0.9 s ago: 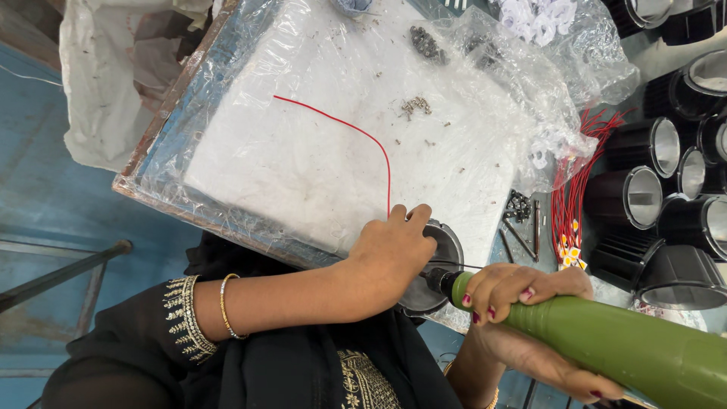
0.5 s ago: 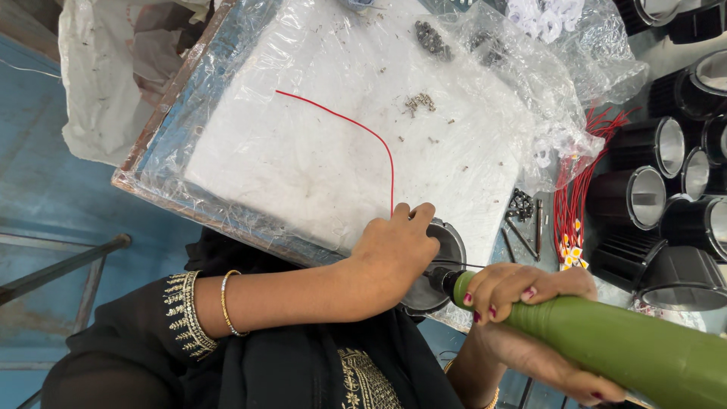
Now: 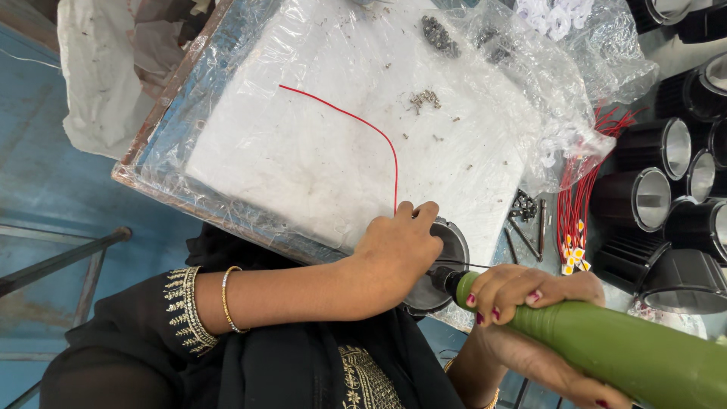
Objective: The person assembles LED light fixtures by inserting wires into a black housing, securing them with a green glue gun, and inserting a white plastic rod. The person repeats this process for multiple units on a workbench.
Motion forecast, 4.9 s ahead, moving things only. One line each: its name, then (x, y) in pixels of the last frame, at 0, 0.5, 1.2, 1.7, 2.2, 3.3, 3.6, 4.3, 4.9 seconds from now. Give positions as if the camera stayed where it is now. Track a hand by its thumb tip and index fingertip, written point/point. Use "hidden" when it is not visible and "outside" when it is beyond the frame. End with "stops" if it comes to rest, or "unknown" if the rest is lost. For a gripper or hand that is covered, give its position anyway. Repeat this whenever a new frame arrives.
green electric screwdriver: (602, 343) (588, 351) (594, 343) (606, 331) (670, 288) (695, 295) (697, 290) (710, 280) (692, 273)
left hand: (403, 269)/(413, 254) (407, 266)/(415, 255) (408, 263)/(416, 251) (402, 264)/(414, 249) (420, 245)/(435, 225) (448, 203)/(453, 194) (454, 256)/(444, 224) (444, 251)/(440, 216) (446, 252)/(446, 218)
right hand: outside/(539, 305) outside/(539, 305) outside/(530, 305) outside/(541, 296) outside/(643, 278) outside/(631, 276) outside/(692, 282) outside/(653, 273) outside/(614, 258)

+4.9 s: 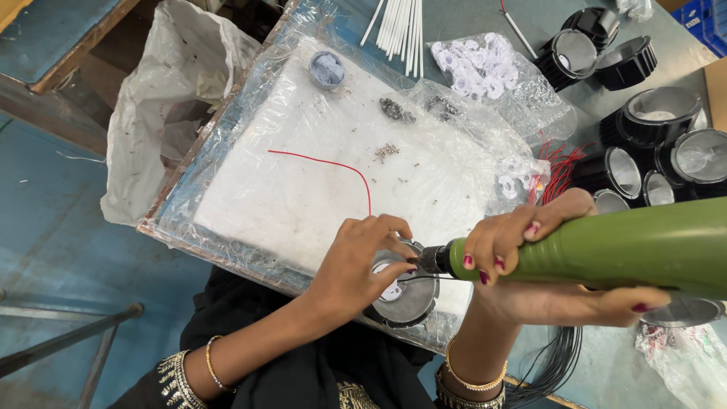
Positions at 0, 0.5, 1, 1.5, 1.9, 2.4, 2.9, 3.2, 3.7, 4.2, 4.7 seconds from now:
green electric screwdriver: (596, 249) (584, 252) (548, 246) (577, 249) (565, 252) (533, 262) (550, 257) (554, 256) (525, 273) (537, 276) (517, 277)
black housing with wired LED chip: (400, 284) (400, 284) (397, 284) (397, 278) (383, 272) (380, 270) (385, 272) (383, 274) stops
left hand: (412, 270)/(405, 237) (367, 349)/(339, 252) (402, 338)/(363, 247) (377, 319)/(378, 228) (344, 291)/(395, 208) (335, 262)/(348, 228) (376, 278)/(379, 240) (356, 265)/(379, 224) (365, 246)/(392, 222) (373, 251)/(384, 234) (373, 258)/(375, 253)
right hand: (681, 322)/(538, 248) (632, 312)/(526, 243) (536, 290)/(473, 239) (594, 299)/(513, 240) (573, 304)/(487, 247) (522, 306)/(455, 260) (568, 315)/(480, 253) (580, 313)/(485, 254) (517, 325)/(445, 267) (552, 331)/(467, 267) (508, 323)/(442, 268)

